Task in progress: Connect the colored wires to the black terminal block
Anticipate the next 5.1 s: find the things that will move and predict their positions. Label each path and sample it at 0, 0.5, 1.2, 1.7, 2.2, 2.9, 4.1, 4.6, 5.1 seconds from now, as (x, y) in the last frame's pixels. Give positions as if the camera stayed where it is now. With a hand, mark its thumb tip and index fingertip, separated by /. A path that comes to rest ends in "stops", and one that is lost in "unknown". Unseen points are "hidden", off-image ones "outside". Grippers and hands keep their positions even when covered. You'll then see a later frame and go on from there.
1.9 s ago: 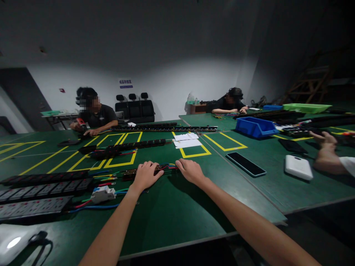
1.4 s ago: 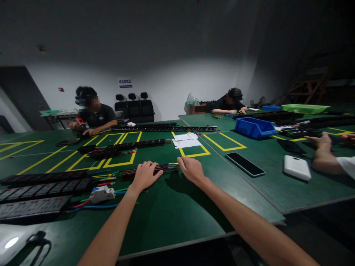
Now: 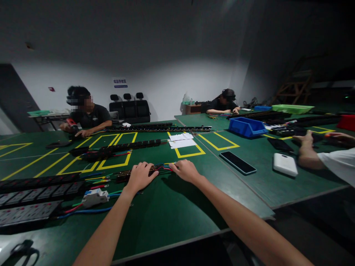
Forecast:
right hand: (170, 164)/(177, 173) (174, 160)/(177, 165) (171, 164)/(174, 163) (174, 162)/(176, 165) (174, 165)/(176, 170) (173, 165)/(176, 169) (173, 163)/(175, 167) (174, 165)/(174, 163) (174, 166)/(173, 164)

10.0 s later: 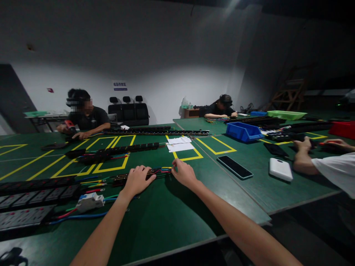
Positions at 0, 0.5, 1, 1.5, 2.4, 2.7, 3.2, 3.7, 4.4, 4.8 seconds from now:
right hand: (173, 168)/(173, 164) (171, 165)/(171, 164) (173, 164)/(172, 165) (177, 165)/(176, 164) (167, 170)/(164, 163) (173, 169)/(170, 163) (179, 174)/(173, 174) (177, 174)/(173, 172) (175, 176)/(171, 171) (177, 171)/(174, 169)

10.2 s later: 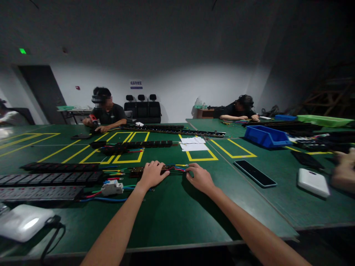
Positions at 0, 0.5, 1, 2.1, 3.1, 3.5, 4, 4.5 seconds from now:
left hand: (170, 171)/(165, 167) (170, 171)/(165, 166) (170, 171)/(165, 166) (169, 171)/(165, 166) (170, 171)/(166, 166) (170, 172)/(167, 159) (168, 169)/(166, 158) (163, 169)/(166, 160)
right hand: (188, 174)/(186, 172) (188, 173)/(186, 167) (189, 172)/(187, 169) (186, 174)/(184, 166) (188, 165)/(188, 168) (192, 162)/(193, 166) (196, 160)/(195, 163) (190, 161)/(194, 167)

